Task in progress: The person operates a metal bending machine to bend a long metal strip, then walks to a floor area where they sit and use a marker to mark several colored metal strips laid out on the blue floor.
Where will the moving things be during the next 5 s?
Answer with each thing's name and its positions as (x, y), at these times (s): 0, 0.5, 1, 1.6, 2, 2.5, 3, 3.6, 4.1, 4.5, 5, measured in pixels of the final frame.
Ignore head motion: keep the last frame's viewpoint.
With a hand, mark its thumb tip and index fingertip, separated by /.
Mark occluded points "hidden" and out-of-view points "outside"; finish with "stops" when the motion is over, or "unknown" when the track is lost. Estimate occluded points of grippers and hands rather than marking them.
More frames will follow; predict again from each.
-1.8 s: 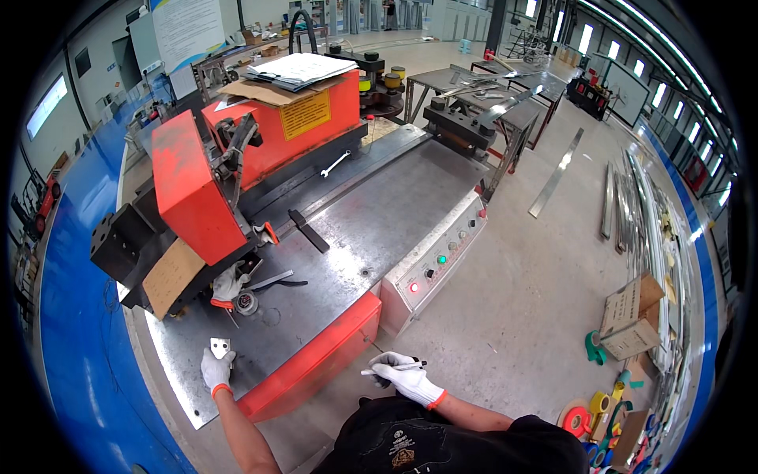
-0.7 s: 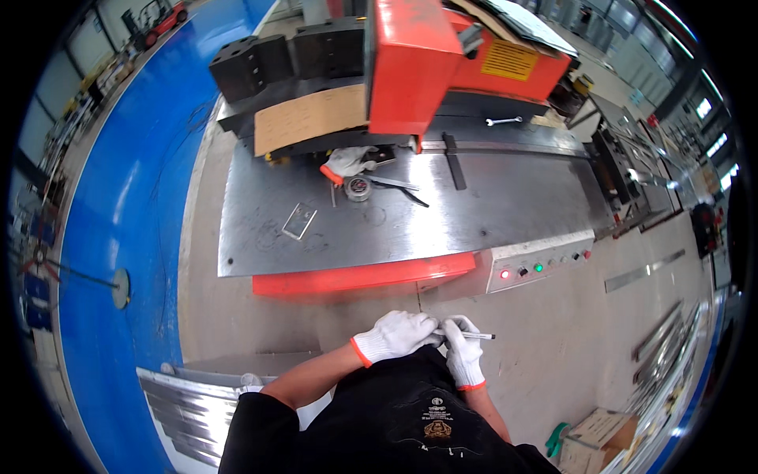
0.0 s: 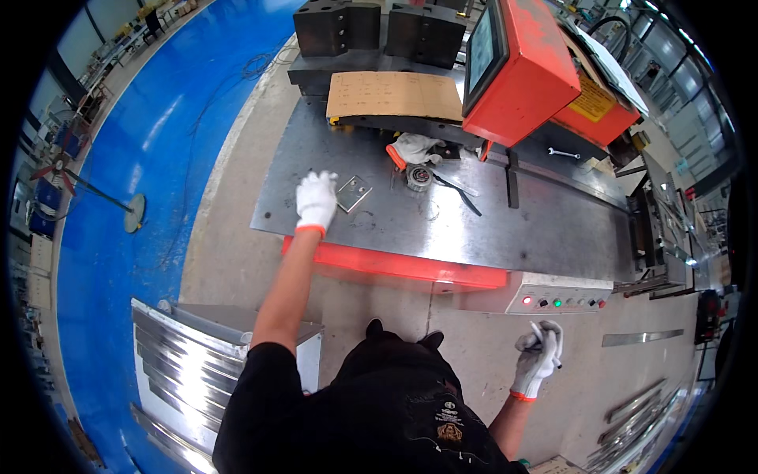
small metal plate with holes: (352, 193) (356, 193) (401, 361) outside outside outside outside outside outside hidden hidden
white marker pen: (542, 340) (542, 349) (512, 328) (371, 473) outside outside outside (136, 462) (112, 445) (105, 457) hidden
left hand: (337, 187)/(331, 185) (365, 202)/(344, 182) (403, 351)/(398, 341) outside outside outside outside outside outside (106, 459)/(110, 464) (121, 473)/outside
right hand: (552, 331)/(544, 324) (552, 341)/(544, 338) (511, 322)/(503, 319) outside/(362, 471) outside outside outside (147, 418)/(148, 417) (114, 447)/(114, 445) (107, 461)/(107, 459) unknown

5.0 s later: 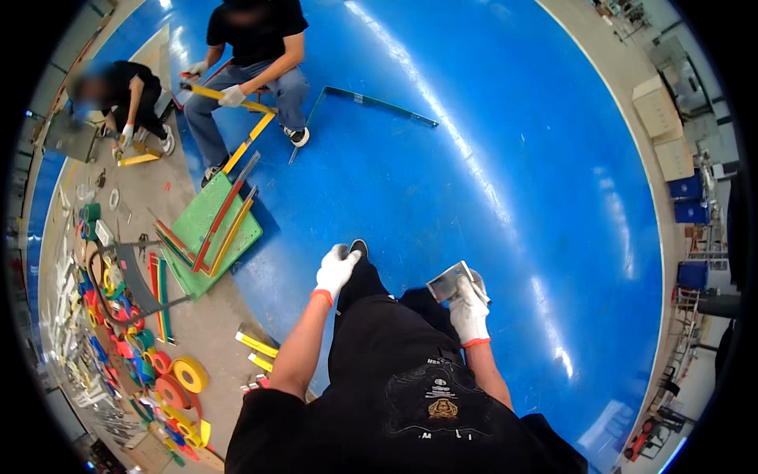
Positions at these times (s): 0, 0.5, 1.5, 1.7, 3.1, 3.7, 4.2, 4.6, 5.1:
small metal plate with holes: (449, 282) (508, 221) (488, 189) (489, 185) (467, 172) (450, 174) (455, 169) stops
white marker pen: (476, 288) (524, 247) (494, 210) hidden (478, 192) (456, 184) (458, 180) (457, 180) (480, 178)
bent green-sleeved metal strip: (353, 96) (353, 96) (371, 100) (386, 92) (426, 88) (432, 95) (431, 96) (443, 137) (443, 137)
left hand: (358, 255)/(347, 248) (370, 172)/(355, 169) (408, 125)/(406, 121) (425, 117)/(424, 116) (408, 30)/(406, 27) (414, 44)/(415, 39) (405, 59)/(404, 55) (403, 77)/(390, 73) (439, 147)/(438, 142)
right hand: (463, 281)/(464, 273) (517, 232)/(516, 230) (496, 204)/(502, 205) (498, 199)/(502, 195) (476, 183)/(479, 186) (453, 179)/(460, 180) (455, 176)/(465, 178) (453, 176)/(462, 178) (480, 173)/(485, 173)

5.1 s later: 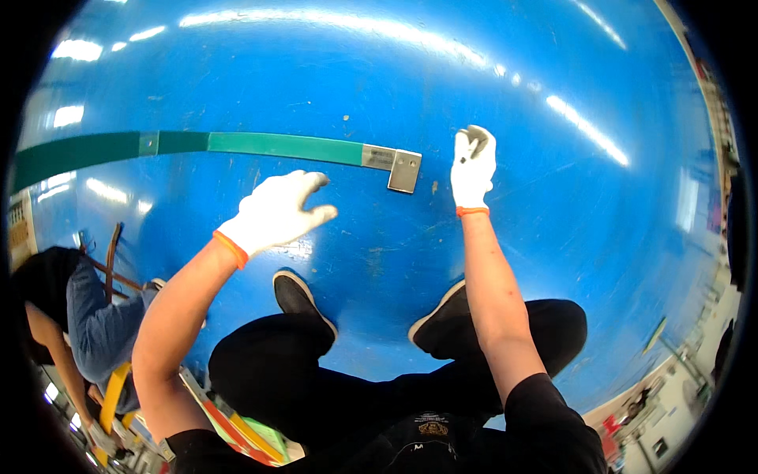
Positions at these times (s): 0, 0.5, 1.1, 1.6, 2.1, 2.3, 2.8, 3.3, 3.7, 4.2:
white marker pen: (469, 149) (474, 79) (399, 77) (416, 121) (423, 136) (425, 140) (422, 136) (423, 138) (424, 137) (417, 122)
left hand: (328, 212)/(318, 182) (308, 295)/(291, 294) (378, 258)/(340, 261) (428, 185)/(385, 179) (416, 176)/(386, 167) (416, 177)/(387, 167) (416, 175)/(388, 166) (418, 175)/(388, 165) (419, 172)/(397, 160) (418, 170)/(401, 158)
right hand: (461, 136)/(471, 127) (451, 57)/(444, 48) (383, 78)/(371, 68) (412, 130)/(400, 126) (416, 139)/(403, 134) (417, 141)/(403, 136) (417, 145)/(405, 139) (416, 150)/(407, 141) (416, 148)/(406, 139) (402, 131)/(390, 123)

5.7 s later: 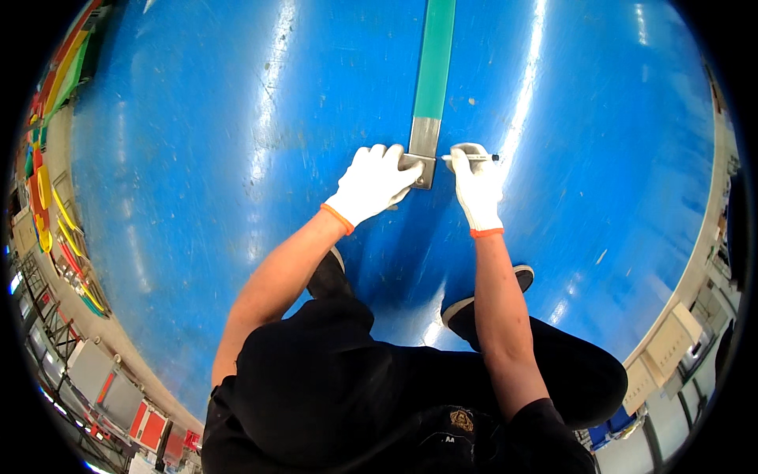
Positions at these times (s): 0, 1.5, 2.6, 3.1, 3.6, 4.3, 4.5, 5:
small metal plate with holes: (416, 171) (198, 450) hidden hidden hidden hidden hidden hidden
left hand: (404, 186)/(417, 167) (203, 459)/(209, 433) unknown

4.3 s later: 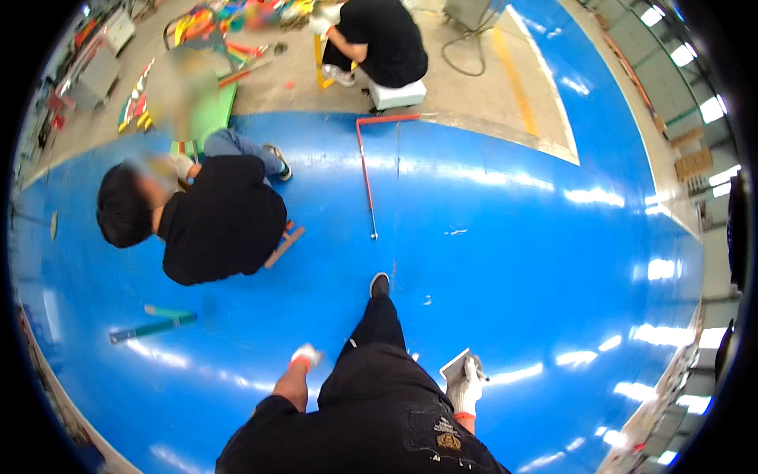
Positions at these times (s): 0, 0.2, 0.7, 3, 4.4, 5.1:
small metal plate with holes: (456, 367) (496, 315) (546, 185) (449, 197) (436, 193) (436, 193)
white marker pen: (481, 373) (521, 312) (556, 174) (451, 189) (433, 173) (417, 158)
bent red-sleeved metal strip: (361, 148) (361, 148) (361, 148) (396, 231) (371, 252) (412, 209)
left hand: (325, 347)/(314, 347) (368, 290)/(359, 295) (407, 245)/(398, 256) (354, 267)/(335, 269) (365, 252)/(353, 262) (432, 236)/(430, 257)
right hand: (471, 361)/(475, 355) (511, 299)/(512, 293) (543, 172)/(537, 173) (448, 190)/(448, 183) (432, 182)/(427, 168) (419, 164)/(410, 161)

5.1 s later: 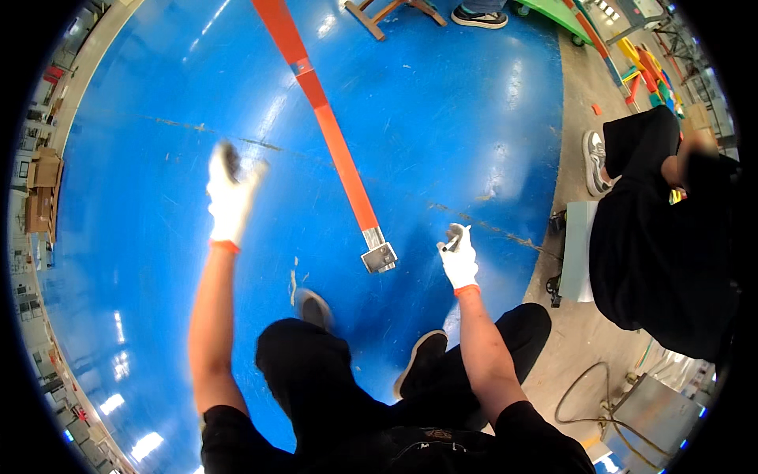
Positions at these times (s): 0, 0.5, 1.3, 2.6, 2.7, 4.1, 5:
white marker pen: (454, 242) (401, 245) (403, 247) (405, 242) (406, 242) (406, 243) (400, 238)
left hand: (262, 166)/(225, 142) (382, 279)/(371, 248) (382, 268)/(377, 245) (384, 275)/(381, 250) stops
right hand: (441, 243)/(453, 225) (398, 268)/(390, 239) (400, 263)/(392, 240) (402, 261)/(395, 236) (402, 261)/(395, 235) (400, 262)/(394, 238) (395, 235)/(392, 234)

